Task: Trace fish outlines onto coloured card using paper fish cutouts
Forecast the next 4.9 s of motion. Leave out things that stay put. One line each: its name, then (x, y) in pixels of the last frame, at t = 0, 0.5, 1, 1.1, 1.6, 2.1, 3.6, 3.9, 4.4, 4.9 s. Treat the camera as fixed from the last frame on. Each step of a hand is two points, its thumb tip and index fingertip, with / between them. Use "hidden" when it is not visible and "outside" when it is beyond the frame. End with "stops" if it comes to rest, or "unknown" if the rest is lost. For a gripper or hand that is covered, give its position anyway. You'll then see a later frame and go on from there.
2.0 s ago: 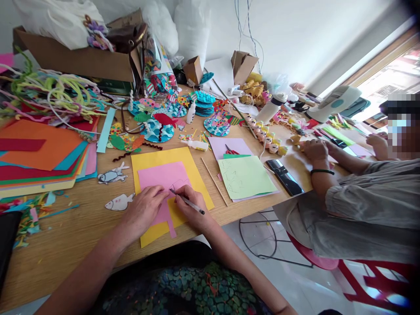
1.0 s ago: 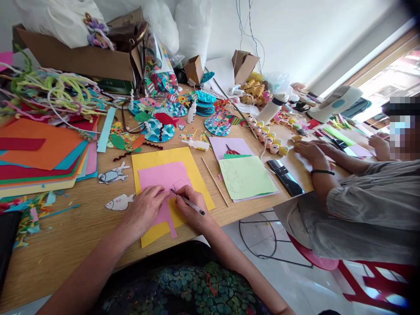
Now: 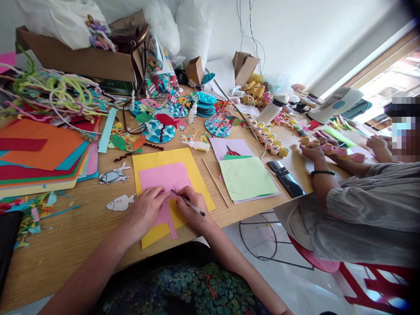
black ballpoint pen: (188, 203) (188, 203) (203, 204) (209, 207) (215, 218) stops
blue-grey paper fish with bold outline: (110, 178) (110, 178) (110, 178) (110, 178) (110, 178) (110, 178) (110, 178) (110, 176) (108, 202) (108, 201)
left hand: (160, 200)/(171, 194) (159, 200)/(171, 194) (159, 200)/(170, 195) (158, 199)/(170, 196) (147, 200)/(156, 194) (115, 207)/(118, 197) (111, 183)/(117, 172) (109, 181)/(114, 174) (109, 198)/(113, 188) (111, 180)/(114, 176)
right hand: (179, 198)/(176, 196) (179, 198)/(176, 196) (191, 196)/(189, 193) (197, 198)/(195, 196) (205, 208)/(200, 208) (203, 214)/(198, 209) (204, 210)/(201, 206) stops

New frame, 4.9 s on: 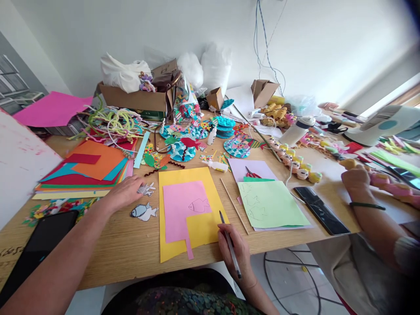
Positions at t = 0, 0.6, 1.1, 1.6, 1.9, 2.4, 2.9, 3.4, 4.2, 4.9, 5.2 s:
black ballpoint pen: (230, 244) (230, 244) (229, 243) (229, 244) (230, 243) (226, 198) (216, 187) (214, 188) (210, 187) (216, 187) (211, 189)
grey patterned paper fish: (144, 189) (140, 196) (141, 204) stops
slim white paper fish: hidden hidden (144, 190) (144, 187) (142, 180) (192, 192) stops
left hand: (140, 192)/(143, 189) (138, 200)/(145, 195) (140, 192)/(144, 186) (138, 192)/(140, 187) (141, 180)/(140, 180) (191, 190)/(191, 189) (194, 190)/(193, 189) (179, 190)/(185, 192) (177, 195)/(190, 196) stops
right hand: (221, 234)/(218, 229) (221, 233)/(217, 229) (221, 234)/(218, 229) (221, 233)/(217, 228) (221, 234)/(217, 230) (215, 195)/(215, 189) (206, 187)/(206, 182) (206, 187)/(205, 183) (205, 188)/(203, 182) (208, 184)/(208, 181) (205, 190)/(204, 184)

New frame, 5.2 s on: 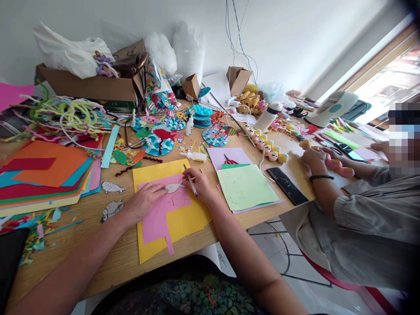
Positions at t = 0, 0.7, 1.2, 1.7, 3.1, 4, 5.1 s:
left hand: (157, 193)/(169, 191) (157, 194)/(168, 191) (155, 192)/(169, 191) (158, 193)/(170, 192) (158, 193)/(170, 192) (169, 190)/(170, 196) (165, 187)/(170, 191)
right hand: (184, 182)/(183, 176) (183, 185)/(179, 179) (183, 186)/(179, 179) (183, 186)/(179, 180) (185, 185)/(180, 180) (184, 178)/(181, 179) (179, 190)/(175, 190)

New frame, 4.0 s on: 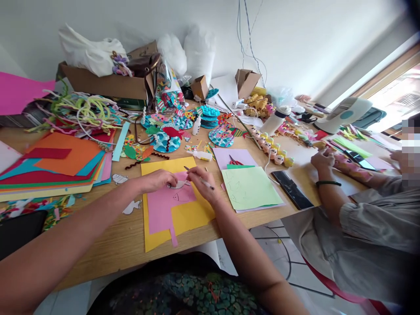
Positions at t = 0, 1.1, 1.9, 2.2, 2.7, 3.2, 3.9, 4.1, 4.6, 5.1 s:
black ballpoint pen: (199, 179) (191, 180) (205, 175) (193, 179) (190, 181) (189, 181) (185, 182) stops
slim white paper fish: (180, 184) (173, 184) (179, 184) (176, 185) (172, 184) (172, 184) (170, 184) hidden hidden hidden
right hand: (190, 175)/(187, 175) (184, 186)/(181, 185) (196, 179)/(194, 178) (187, 185)/(184, 185) (183, 188)/(181, 187) (182, 187)/(180, 188) (176, 187)/(175, 188) stops

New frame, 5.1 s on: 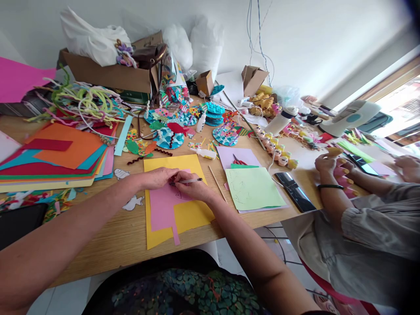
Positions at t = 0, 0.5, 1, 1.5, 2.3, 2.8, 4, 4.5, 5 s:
black ballpoint pen: (188, 181) (188, 181) (188, 181) (188, 182) (189, 182) (189, 182) (194, 182) stops
right hand: (178, 184)/(176, 185) (178, 184)/(176, 185) (178, 184)/(176, 185) (178, 184)/(177, 185) (178, 184)/(177, 186) (179, 185)/(177, 186) (185, 187)/(184, 187) stops

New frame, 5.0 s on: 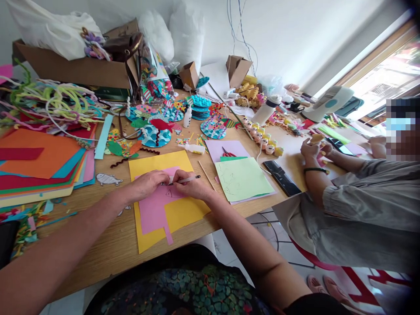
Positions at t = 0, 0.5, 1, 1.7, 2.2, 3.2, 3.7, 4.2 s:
black ballpoint pen: (186, 179) (187, 179) (187, 179) (188, 179) (189, 179) (191, 174) stops
slim white paper fish: (167, 181) (170, 180) (170, 181) (170, 181) (172, 180) (174, 179) stops
right hand: (177, 185)/(176, 185) (179, 184)/(179, 184) (179, 184)/(179, 184) (180, 183)/(179, 184) (180, 184)/(180, 184) (183, 180)/(182, 180) (184, 176)/(184, 177) (184, 177)/(184, 177)

